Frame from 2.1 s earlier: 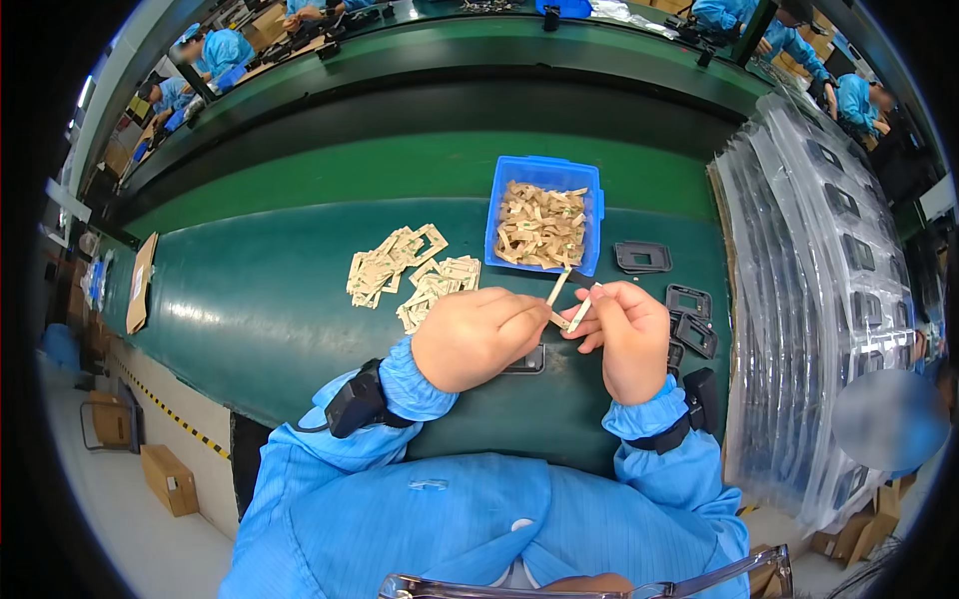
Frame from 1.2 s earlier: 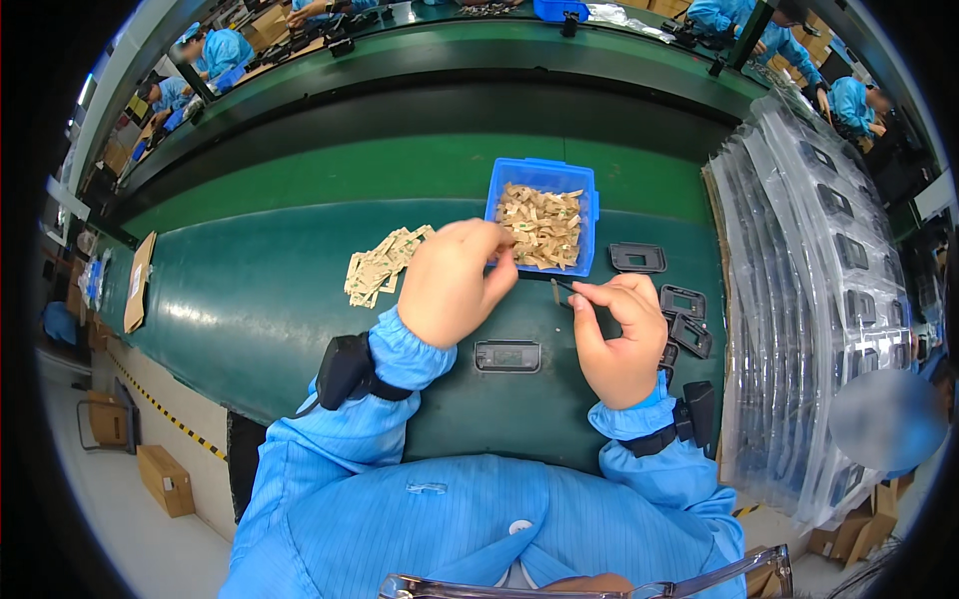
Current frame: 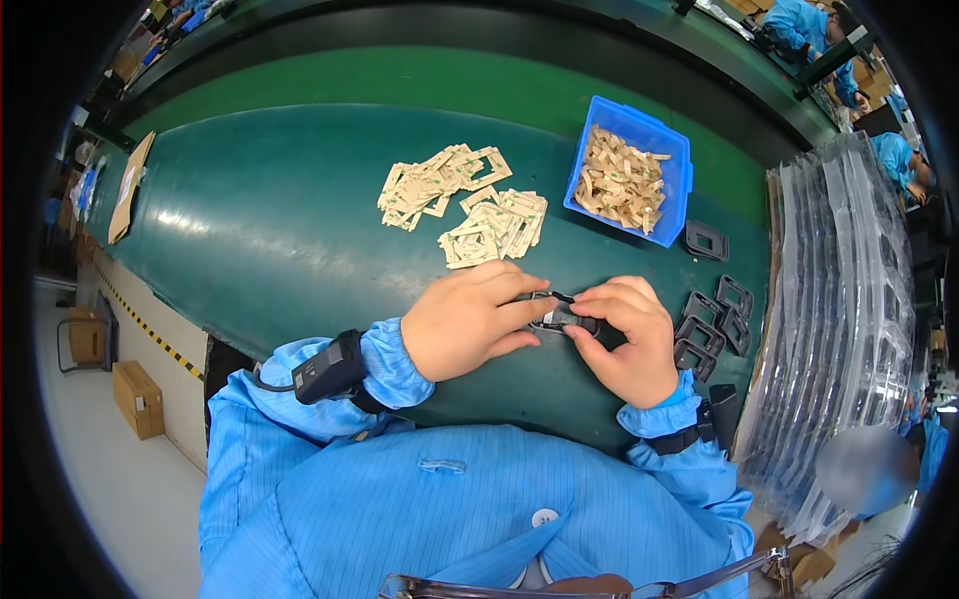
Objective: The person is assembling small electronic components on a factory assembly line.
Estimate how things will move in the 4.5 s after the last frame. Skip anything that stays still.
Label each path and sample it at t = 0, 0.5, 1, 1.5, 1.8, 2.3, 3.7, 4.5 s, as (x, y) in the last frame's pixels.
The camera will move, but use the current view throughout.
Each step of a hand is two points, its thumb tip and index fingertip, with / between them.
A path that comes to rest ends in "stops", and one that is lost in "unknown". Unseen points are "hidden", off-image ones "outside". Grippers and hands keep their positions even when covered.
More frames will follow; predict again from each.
black plastic housing frame: (560, 319) (569, 319) (567, 317) (569, 323) (562, 318) (558, 305) (571, 293) (637, 253)
left hand: (530, 343)/(551, 303) (531, 342)/(546, 306) (528, 336)/(543, 301) (517, 338)/(534, 322) (512, 339)/(526, 323) (533, 356)/(541, 334) (551, 276)/(545, 265) (623, 231)/(619, 227)
right hand: (577, 329)/(581, 309) (573, 341)/(578, 307) (567, 342)/(578, 302) (555, 345)/(564, 304) (553, 333)/(560, 300) (565, 308)/(576, 286) (566, 302)/(584, 281) (647, 249)/(650, 235)

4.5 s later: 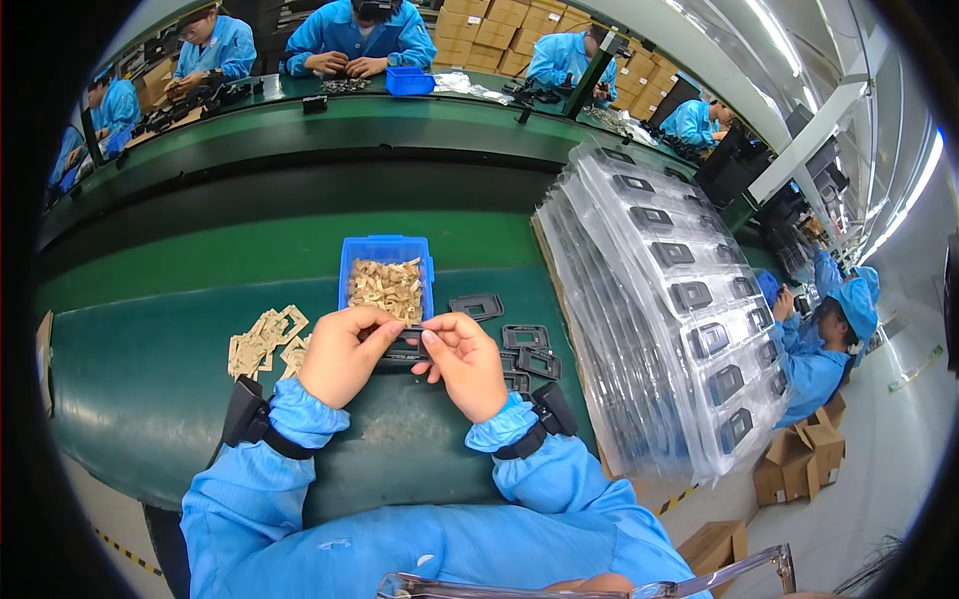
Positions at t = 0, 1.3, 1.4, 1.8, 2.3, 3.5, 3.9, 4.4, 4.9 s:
black plastic housing frame: (405, 346) (449, 309) (445, 312) (414, 352) (414, 357) (427, 372) (420, 349) (418, 343) (420, 339)
left hand: (394, 334)/(393, 332) (359, 300)/(360, 289) (356, 305)/(363, 287) (420, 349)/(427, 319) (420, 363)/(423, 339) (421, 360)/(413, 354) (416, 345)/(401, 338) (404, 336)/(400, 332) (413, 358)/(412, 340)
right hand: (421, 339)/(421, 326) (461, 328)/(467, 307) (466, 325)/(464, 305) (440, 355)/(441, 344) (436, 359)/(439, 347) (445, 355)/(435, 346) (435, 357)/(441, 323) (440, 347)/(438, 326) (426, 372)/(426, 330)

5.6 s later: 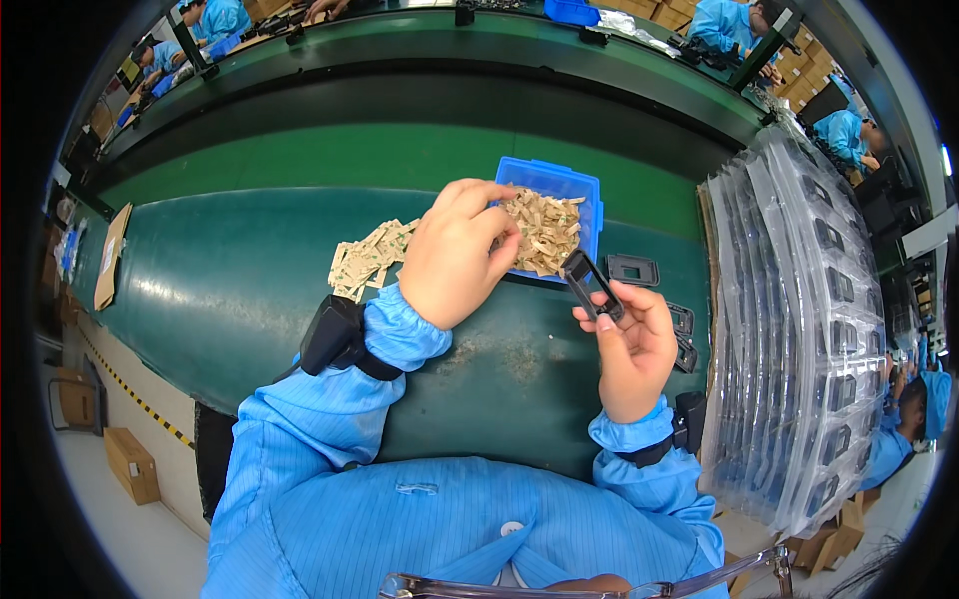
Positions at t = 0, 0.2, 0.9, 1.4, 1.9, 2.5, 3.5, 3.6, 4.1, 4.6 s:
black plastic housing frame: (592, 288) (589, 296) (578, 326) (565, 355) hidden hidden hidden hidden hidden hidden
black plastic housing frame: hidden hidden hidden hidden hidden (648, 276) (503, 379) stops
rectangular adhesive gasket with tan backing: hidden hidden hidden hidden (405, 312) (405, 302) (570, 297) (569, 301) (561, 304) (582, 298)
left hand: (503, 236)/(504, 231) (535, 257)/(542, 238) (570, 314)/(576, 298) (567, 330)/(550, 323) (397, 329)/(388, 303) (387, 320)/(380, 310) (546, 325)/(566, 300) (546, 327)/(562, 302) (518, 245)/(518, 233) (533, 321)/(552, 303)
right hand: (597, 317)/(611, 282) (597, 314)/(605, 288) (609, 306)/(600, 306) (595, 315)/(576, 315) (686, 304)/(695, 285) (649, 296)/(657, 283) (579, 306)/(562, 305) (576, 310)/(561, 311) (585, 307)/(574, 315) (613, 299)/(596, 299)

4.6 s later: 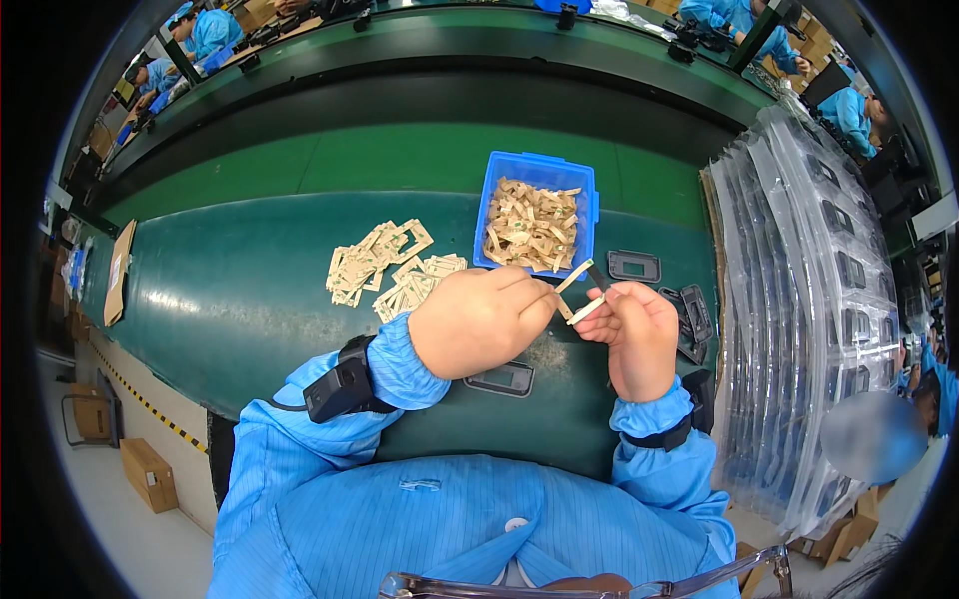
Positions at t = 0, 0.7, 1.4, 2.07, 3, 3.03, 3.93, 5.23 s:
black plastic housing frame: (499, 379) (499, 379) (499, 379) (493, 377) (499, 374) (500, 374) (497, 377) (541, 296)
rectangular adhesive gasket with tan backing: (580, 292) (560, 300) (563, 305) (498, 356) (496, 360) (497, 360) hidden hidden
left hand: (530, 319)/(548, 299) (546, 322)/(545, 317) (539, 306)/(549, 290) (469, 392)/(483, 359) (472, 395)/(490, 368) (472, 395)/(489, 369) (488, 344)/(480, 329) (537, 272)/(527, 264)
right hand: (613, 292)/(594, 292) (568, 324)/(570, 303) (571, 326)/(569, 309) (512, 396)/(515, 364) (514, 409)/(515, 366) (515, 408)/(516, 365) (525, 359)/(533, 348) (561, 292)/(554, 265)

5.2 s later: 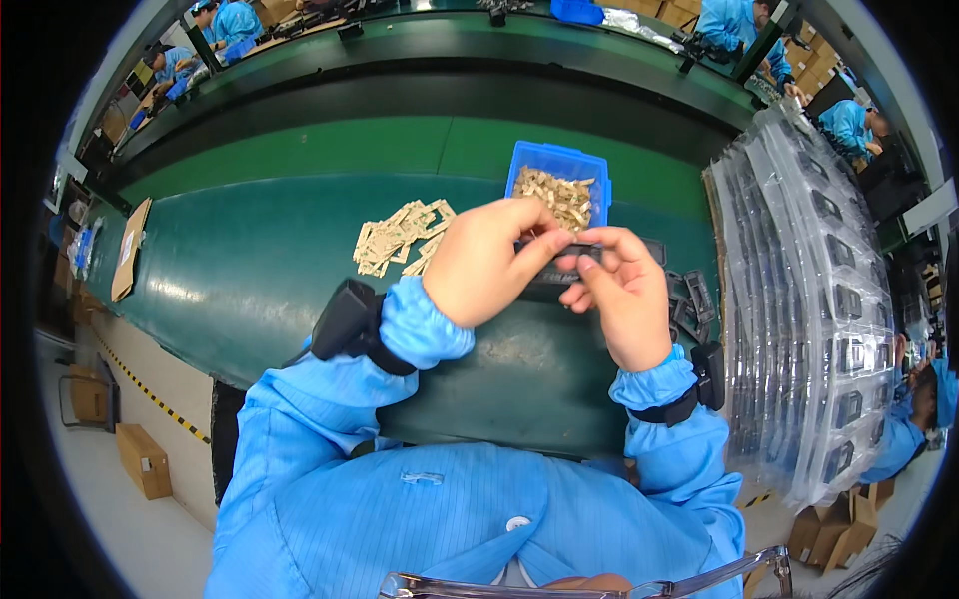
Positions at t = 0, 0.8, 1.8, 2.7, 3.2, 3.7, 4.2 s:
black plastic housing frame: (560, 267) (574, 245) (597, 249) (577, 271) (586, 296) (586, 272) (597, 266)
left hand: (557, 245)/(548, 239) (562, 230)/(563, 217) (536, 204)/(541, 190) (581, 278)/(590, 261) (589, 287)/(578, 271) (586, 263)/(575, 250) (580, 253)/(568, 245)
right hand: (577, 265)/(572, 242) (581, 285)/(591, 255) (619, 262)/(618, 242) (598, 285)/(602, 270) (612, 274)/(597, 265) (591, 273)/(607, 230) (611, 267)/(610, 247)

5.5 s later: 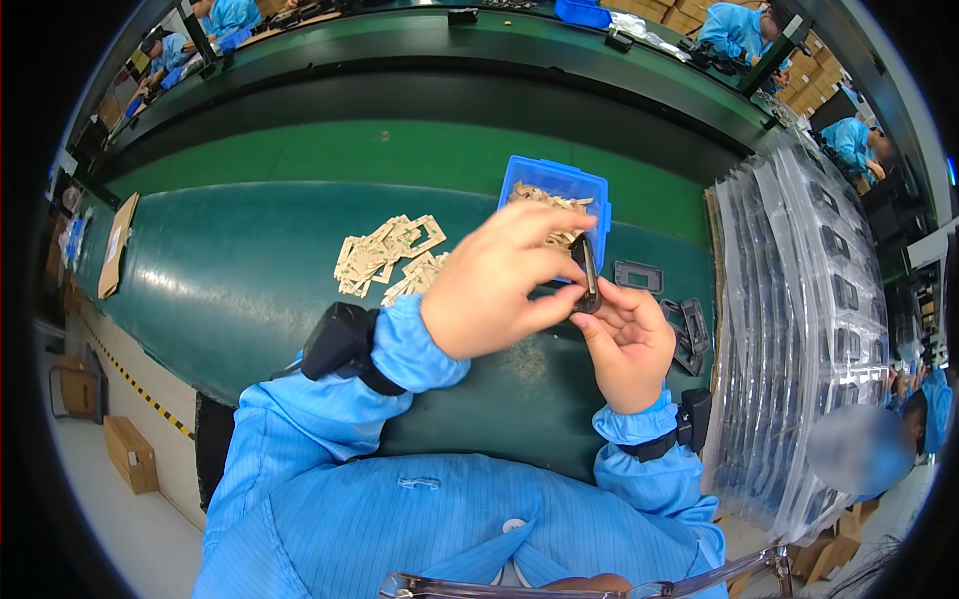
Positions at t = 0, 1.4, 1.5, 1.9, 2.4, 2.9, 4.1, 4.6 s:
black plastic housing frame: (586, 274) (582, 275) (583, 275) (583, 279) (589, 276) (591, 274) (601, 267) (611, 262)
left hand: (562, 286)/(570, 272) (581, 306)/(583, 292) (581, 308)/(584, 294) (580, 312)/(585, 301) (584, 312)/(585, 300) (575, 296)/(578, 281) (502, 208)/(501, 199) (515, 317)/(526, 297)
right hand: (579, 319)/(596, 280) (580, 323)/(598, 291) (581, 326)/(598, 295) (581, 328)/(594, 310) (587, 324)/(601, 305) (587, 323)/(602, 297) (589, 313)/(611, 285) (600, 301)/(625, 272)

